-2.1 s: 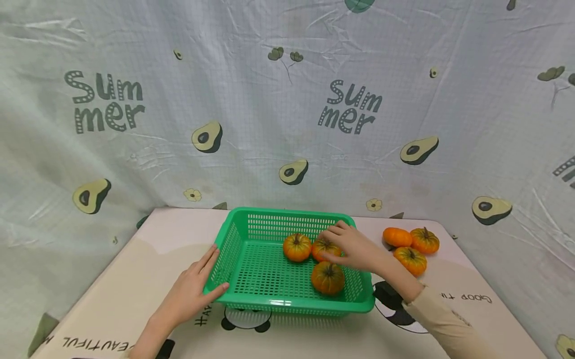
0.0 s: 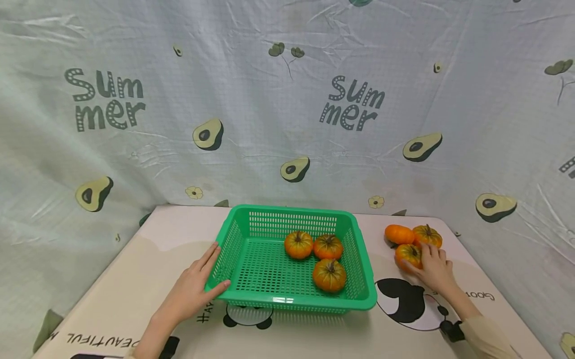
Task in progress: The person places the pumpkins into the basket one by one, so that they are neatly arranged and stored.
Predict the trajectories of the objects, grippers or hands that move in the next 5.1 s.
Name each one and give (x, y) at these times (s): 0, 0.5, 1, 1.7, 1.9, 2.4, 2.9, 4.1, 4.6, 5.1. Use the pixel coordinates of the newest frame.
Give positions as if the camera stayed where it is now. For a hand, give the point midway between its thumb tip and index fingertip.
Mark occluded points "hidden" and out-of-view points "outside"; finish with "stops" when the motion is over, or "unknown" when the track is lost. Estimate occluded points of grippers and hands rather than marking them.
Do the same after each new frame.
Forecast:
small orange pumpkin: (409, 258) (409, 258) (409, 258) (409, 258) (410, 257) (410, 255) (399, 253) (363, 238) (342, 226) (319, 220)
right hand: (406, 253) (404, 255) (401, 254) (402, 253) (402, 252) (400, 251) (390, 248) (353, 234) (330, 223) (308, 217)

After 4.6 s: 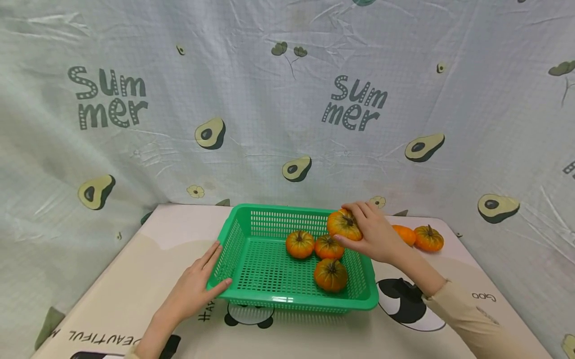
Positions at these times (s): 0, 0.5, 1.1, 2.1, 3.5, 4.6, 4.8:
small orange pumpkin: (344, 226) (322, 220) (303, 227) (293, 249) (298, 268) stops
right hand: (332, 223) (310, 217) (291, 225) (281, 250) (286, 268) (287, 257) (289, 257)

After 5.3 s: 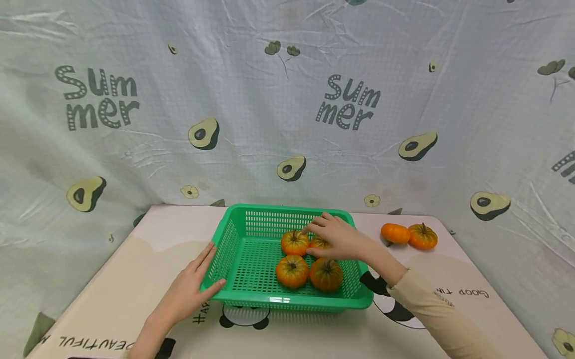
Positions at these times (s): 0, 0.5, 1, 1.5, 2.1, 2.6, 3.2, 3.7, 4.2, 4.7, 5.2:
right hand: (300, 244) (334, 234) (367, 229) (380, 231) (378, 235) (378, 237) (384, 238) (385, 237) (382, 237) (382, 238) (377, 239)

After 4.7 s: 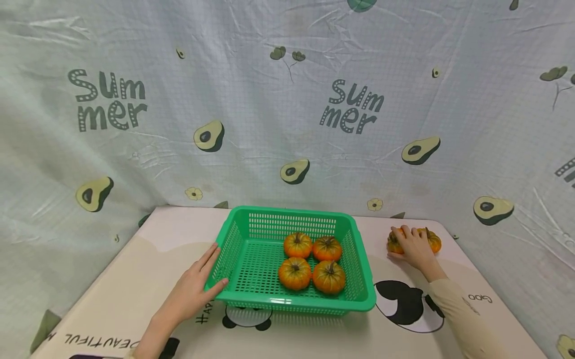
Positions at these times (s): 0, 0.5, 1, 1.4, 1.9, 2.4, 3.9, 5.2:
small orange pumpkin: (399, 242) (395, 243) (392, 245) (389, 245) (390, 244) (380, 241) (314, 242) (284, 235)
right hand: (384, 242) (379, 242) (377, 245) (375, 245) (376, 243) (366, 242) (300, 242) (270, 231)

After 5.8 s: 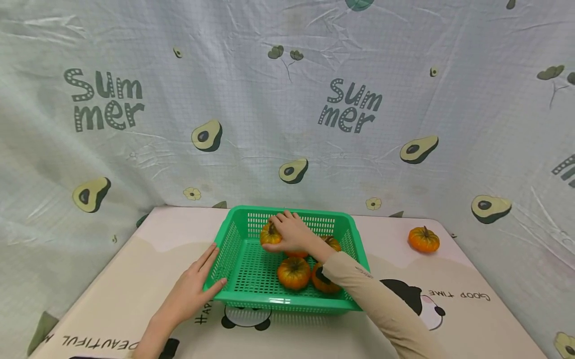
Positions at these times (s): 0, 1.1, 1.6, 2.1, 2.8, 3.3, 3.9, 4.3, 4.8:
small orange pumpkin: (274, 236) (268, 241) (268, 241) stops
right hand: (260, 232) (254, 240) (255, 239) (255, 238) (258, 239) (256, 242) (257, 230) (294, 227) (340, 237)

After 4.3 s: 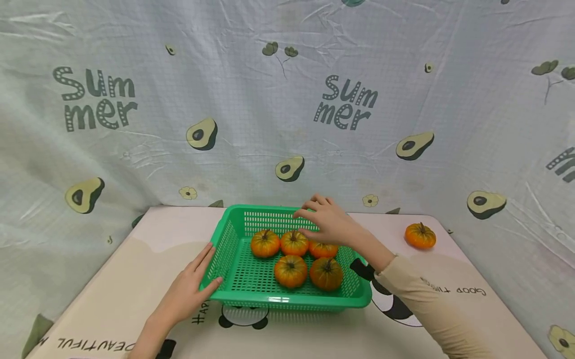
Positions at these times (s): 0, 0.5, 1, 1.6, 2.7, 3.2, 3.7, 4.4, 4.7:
small orange pumpkin: (420, 236) (420, 236) (420, 236) (418, 236) (417, 236) (416, 236) (414, 238) (409, 240) (403, 240)
right hand: (290, 226) (336, 234) (382, 231) (419, 230) (412, 226) (411, 231) unknown

